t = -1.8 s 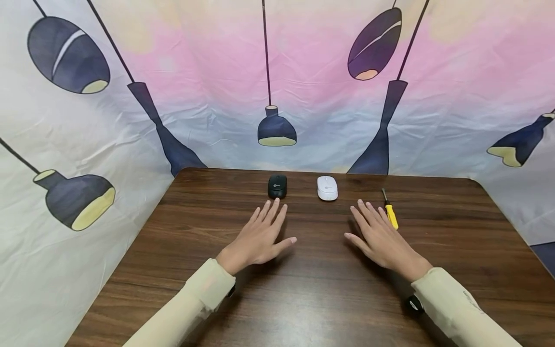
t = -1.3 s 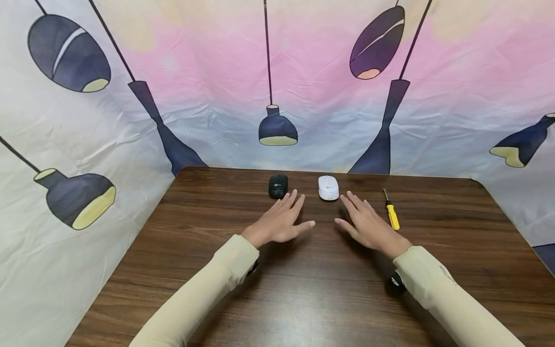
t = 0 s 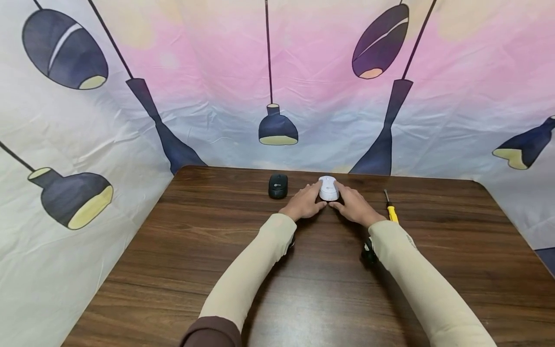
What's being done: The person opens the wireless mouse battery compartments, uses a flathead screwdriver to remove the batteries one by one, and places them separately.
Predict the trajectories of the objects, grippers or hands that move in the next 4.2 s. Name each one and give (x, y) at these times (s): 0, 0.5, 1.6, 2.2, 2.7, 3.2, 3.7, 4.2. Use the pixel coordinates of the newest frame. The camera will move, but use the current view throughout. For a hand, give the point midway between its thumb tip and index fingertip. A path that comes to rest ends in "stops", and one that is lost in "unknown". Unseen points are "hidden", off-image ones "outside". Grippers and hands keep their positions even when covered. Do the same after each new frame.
white wireless mouse: (329, 188) (327, 191) (323, 205) (322, 213) (320, 216) (319, 219) stops
left hand: (318, 192) (319, 194) (314, 211) (312, 219) (311, 221) stops
right hand: (326, 192) (325, 194) (323, 209) (321, 214) (318, 218) (318, 222) stops

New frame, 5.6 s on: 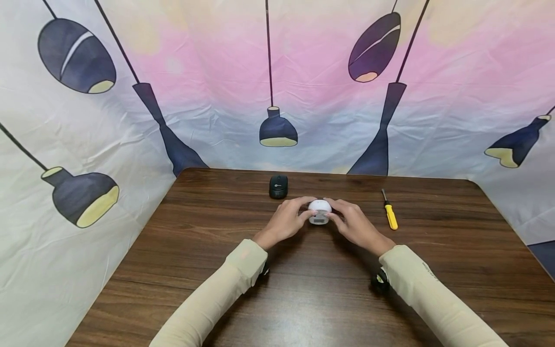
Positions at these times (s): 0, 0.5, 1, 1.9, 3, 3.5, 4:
white battery cover: hidden (320, 205) (319, 204) (319, 205) (320, 203) (321, 201) (327, 194)
left hand: (311, 206) (310, 202) (308, 200) (308, 201) (309, 212) (309, 218) (308, 221)
right hand: (317, 208) (317, 205) (315, 205) (312, 209) (313, 207) (315, 204) (321, 195)

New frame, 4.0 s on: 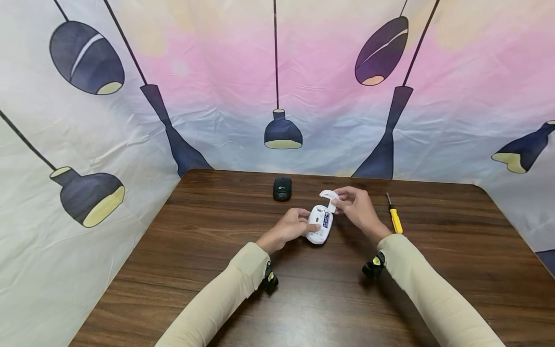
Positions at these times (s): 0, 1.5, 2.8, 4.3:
right hand: (326, 198) (335, 195) (353, 187) (391, 231)

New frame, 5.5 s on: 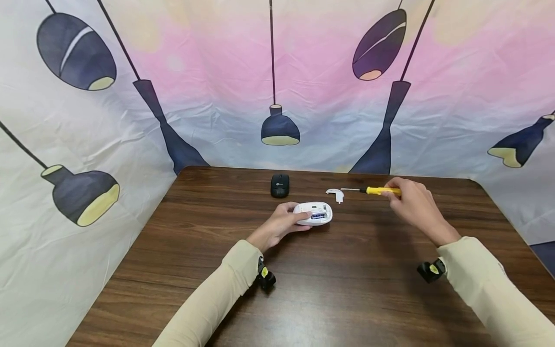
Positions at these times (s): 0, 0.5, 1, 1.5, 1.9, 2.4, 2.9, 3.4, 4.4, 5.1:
yellow-handled screwdriver: (373, 191) (358, 195) (351, 201) (348, 204) (347, 205) (346, 207) (344, 208) (355, 208) (359, 217) (359, 223)
right hand: (379, 192) (361, 192) (352, 198) (346, 202) (344, 203) (346, 206) (343, 207) (358, 209) (362, 217) (360, 227)

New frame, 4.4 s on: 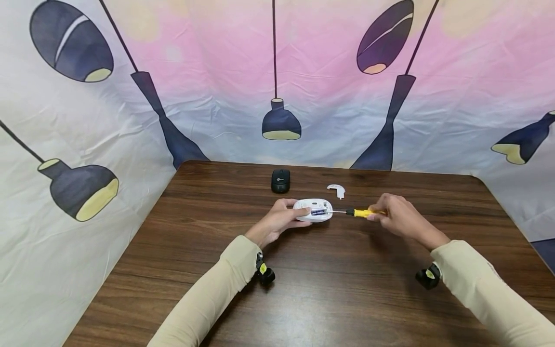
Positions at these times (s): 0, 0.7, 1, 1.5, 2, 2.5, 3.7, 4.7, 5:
yellow-handled screwdriver: (361, 213) (364, 219) (364, 218) (362, 221) (362, 222) (362, 221) (391, 209) (395, 214) (395, 214)
right hand: (363, 214) (362, 223) (362, 221) (360, 224) (359, 226) (359, 225) (389, 220) (391, 229) (391, 229)

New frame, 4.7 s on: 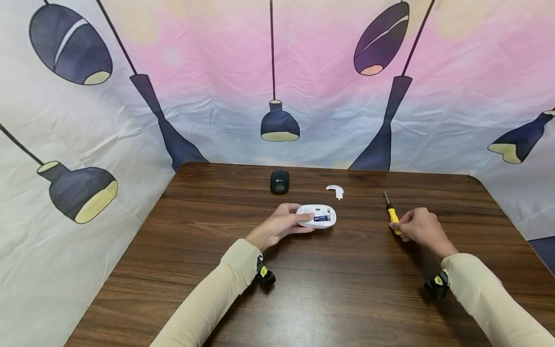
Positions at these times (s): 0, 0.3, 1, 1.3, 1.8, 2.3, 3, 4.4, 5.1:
right hand: (390, 228) (390, 229) (374, 224) (356, 221) (332, 216) (324, 217) stops

